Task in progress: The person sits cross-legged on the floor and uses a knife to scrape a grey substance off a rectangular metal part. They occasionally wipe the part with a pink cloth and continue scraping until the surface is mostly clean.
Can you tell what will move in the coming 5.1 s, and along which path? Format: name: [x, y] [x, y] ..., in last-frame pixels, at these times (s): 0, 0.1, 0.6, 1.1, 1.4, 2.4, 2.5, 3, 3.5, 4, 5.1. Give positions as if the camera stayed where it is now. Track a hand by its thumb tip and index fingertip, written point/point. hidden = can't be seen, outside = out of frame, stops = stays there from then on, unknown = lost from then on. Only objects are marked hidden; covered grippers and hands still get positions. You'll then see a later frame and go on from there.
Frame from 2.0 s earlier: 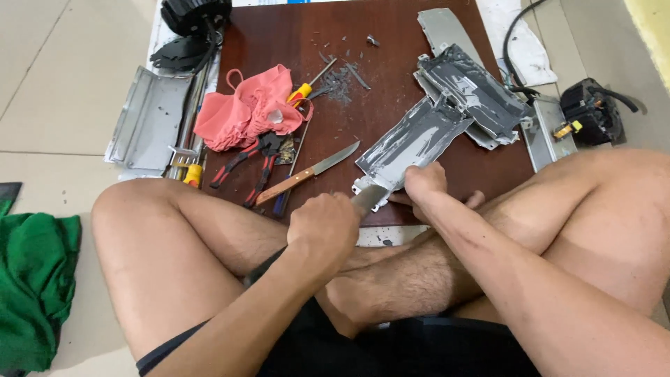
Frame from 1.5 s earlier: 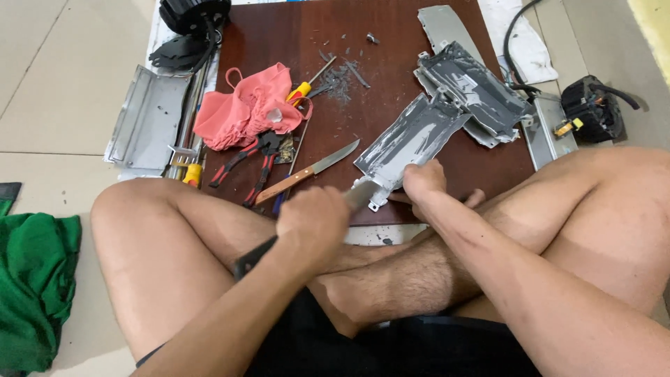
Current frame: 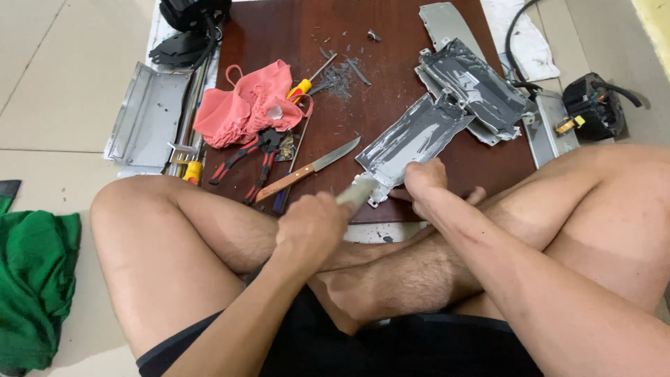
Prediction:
grey-coated rectangular metal plate: [414, 142] [410, 143] [409, 141] [404, 143] [395, 148] [374, 156] [371, 155] [368, 155] stops
black-handled knife: [347, 202] [346, 202] [356, 203] [358, 195] [355, 186] [337, 150] [342, 155] [346, 167] [356, 169] [354, 166] [340, 154]
left hand: [345, 210]/[320, 215] [341, 215]/[321, 216] [358, 214]/[331, 220] [352, 205]/[336, 207] [357, 202]/[339, 206] [323, 155]/[315, 159] [325, 157]/[321, 167] [335, 179]/[326, 184] [339, 173]/[331, 181] [351, 171]/[335, 176] [324, 163]/[322, 174]
right hand: [401, 165]/[417, 164] [410, 164]/[421, 167] [409, 162]/[422, 164] [404, 164]/[418, 166] [399, 166]/[409, 174] [374, 213]/[416, 154] [375, 213]/[414, 151] [380, 213]/[413, 151] [384, 211]/[416, 154] [380, 210]/[415, 152] [376, 215]/[410, 151]

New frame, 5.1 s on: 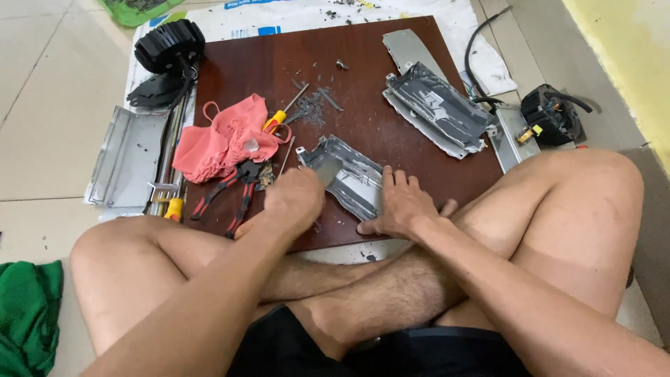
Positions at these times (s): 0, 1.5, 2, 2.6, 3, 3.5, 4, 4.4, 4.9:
black-handled knife: [322, 176] [321, 177] [326, 187] [319, 184] [331, 191] [325, 181] [323, 183] [325, 184] [330, 190]
left hand: [307, 186]/[306, 196] [304, 182]/[301, 190] [324, 196]/[313, 203] [308, 188]/[302, 198] [328, 199]/[310, 203] [307, 191]/[305, 199] [307, 193]/[306, 202] [309, 193]/[307, 202] [318, 198]/[313, 206]

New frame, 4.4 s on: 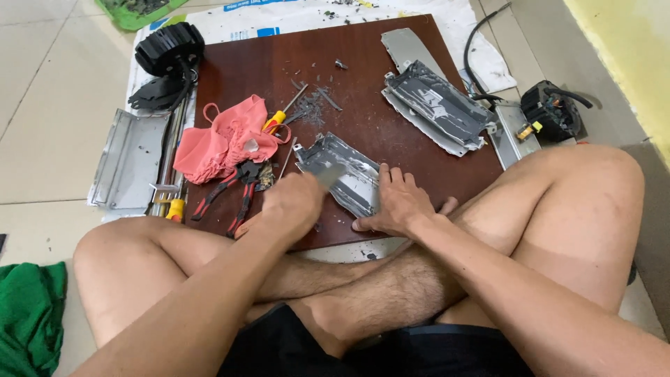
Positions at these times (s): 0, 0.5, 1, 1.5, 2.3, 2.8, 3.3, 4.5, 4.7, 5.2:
grey-coated rectangular metal plate: [343, 174] [343, 174] [343, 175] [342, 172] [340, 171] [341, 188] [345, 191] [347, 185] stops
black-handled knife: [325, 181] [331, 187] [316, 176] [312, 174] [326, 185] [315, 228] [325, 211] [326, 199] [331, 205] [328, 205]
left hand: [309, 192]/[307, 201] [318, 196]/[314, 204] [301, 187]/[296, 196] [293, 180]/[290, 191] [310, 195]/[306, 203] [318, 204]/[315, 205] [321, 219]/[317, 219] [324, 210]/[309, 214] [330, 213]/[315, 217] [327, 216]/[314, 219]
right hand: [356, 225]/[386, 168] [355, 227]/[386, 169] [354, 227]/[386, 170] [354, 225]/[386, 167] [347, 223]/[384, 167] [367, 203]/[378, 202] [362, 205]/[378, 204] [365, 199]/[375, 205] [361, 202]/[369, 209] [361, 198]/[371, 203]

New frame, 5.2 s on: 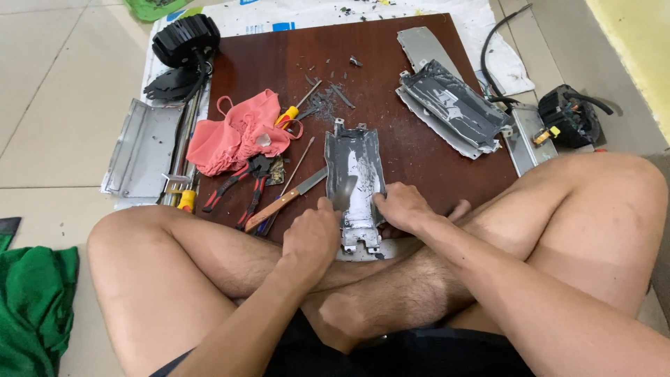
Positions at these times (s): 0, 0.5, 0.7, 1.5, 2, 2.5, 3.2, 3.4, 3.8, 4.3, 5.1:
black-handled knife: [338, 205] [341, 206] [345, 206] [336, 202] [345, 208] [335, 193] [344, 204] [345, 205] [346, 196] [334, 187] [339, 187]
left hand: [337, 216]/[324, 219] [341, 219]/[325, 220] [336, 218]/[322, 219] [335, 213]/[320, 216] [342, 221]/[327, 225] [332, 206]/[320, 211] [341, 217]/[328, 219] [343, 216]/[329, 221] [342, 210]/[328, 212] [327, 200]/[320, 202] [339, 203]/[330, 205]
right hand: [372, 200]/[381, 206] [373, 200]/[383, 208] [374, 200]/[382, 205] [375, 201]/[381, 209] [374, 203]/[385, 208] [373, 204]/[380, 220] [373, 202]/[383, 218] [375, 202]/[384, 218] [373, 203]/[383, 215] stops

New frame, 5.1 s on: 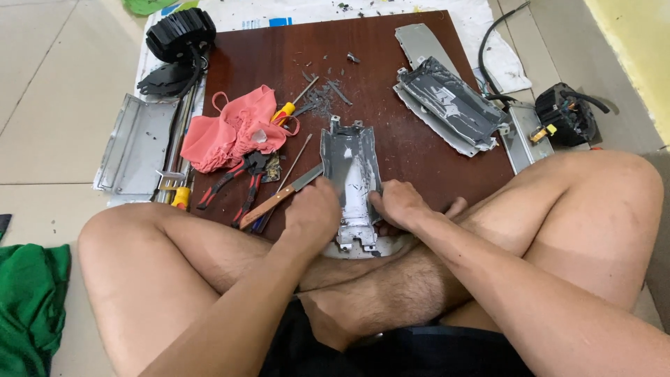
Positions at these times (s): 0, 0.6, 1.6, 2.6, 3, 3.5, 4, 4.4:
grey-coated rectangular metal plate: [351, 184] [350, 184] [350, 185] [350, 184] [350, 185] [350, 183] [355, 180] [390, 154]
black-handled knife: [335, 181] [344, 190] [344, 184] [330, 181] [329, 186] [347, 192] [328, 186] [278, 210]
left hand: [335, 198]/[326, 200] [337, 204]/[328, 207] [336, 199]/[330, 201] [325, 196]/[315, 198] [327, 200]/[314, 204] [342, 206]/[329, 210] [316, 204]/[311, 202] [288, 174]/[278, 176]
right hand: [368, 199]/[377, 206] [371, 195]/[377, 207] [368, 199]/[378, 203] [368, 199]/[379, 204] [369, 197]/[378, 208] [368, 196]/[380, 206] [374, 192]/[379, 200] [410, 174]/[417, 148]

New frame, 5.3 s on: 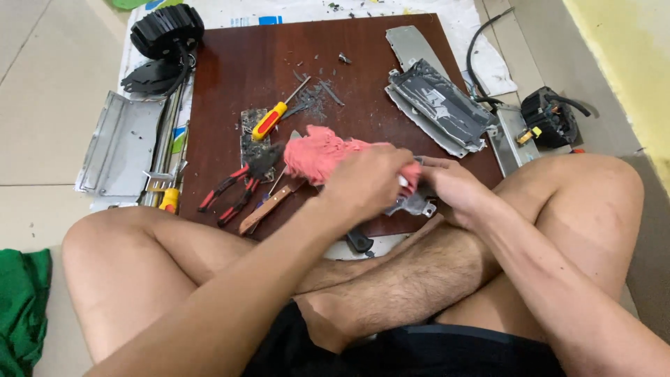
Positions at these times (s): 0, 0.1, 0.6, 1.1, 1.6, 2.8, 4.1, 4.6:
grey-coated rectangular metal plate: [403, 201] [390, 210] [390, 204] [362, 178] [402, 141] [395, 160] [373, 166] [371, 182]
black-handled knife: [354, 235] [354, 235] [354, 235] [354, 235] [354, 235] [292, 163] stops
pink cloth: [327, 156] [319, 168] [323, 162] [267, 129] [238, 152] stops
left hand: [391, 177]/[408, 165] [390, 188]/[401, 175] [389, 177]/[393, 158] [226, 102]/[233, 84] [305, 214]/[281, 197] [287, 197]/[280, 195] [348, 132]/[349, 150] [340, 164]/[332, 166]
right hand: [408, 174]/[403, 168] [400, 183]/[394, 179] [406, 185]/[396, 178] [407, 170]/[396, 168] [475, 118]/[473, 123] [436, 159]/[441, 158] [403, 132]/[405, 140] [373, 177]/[376, 181]

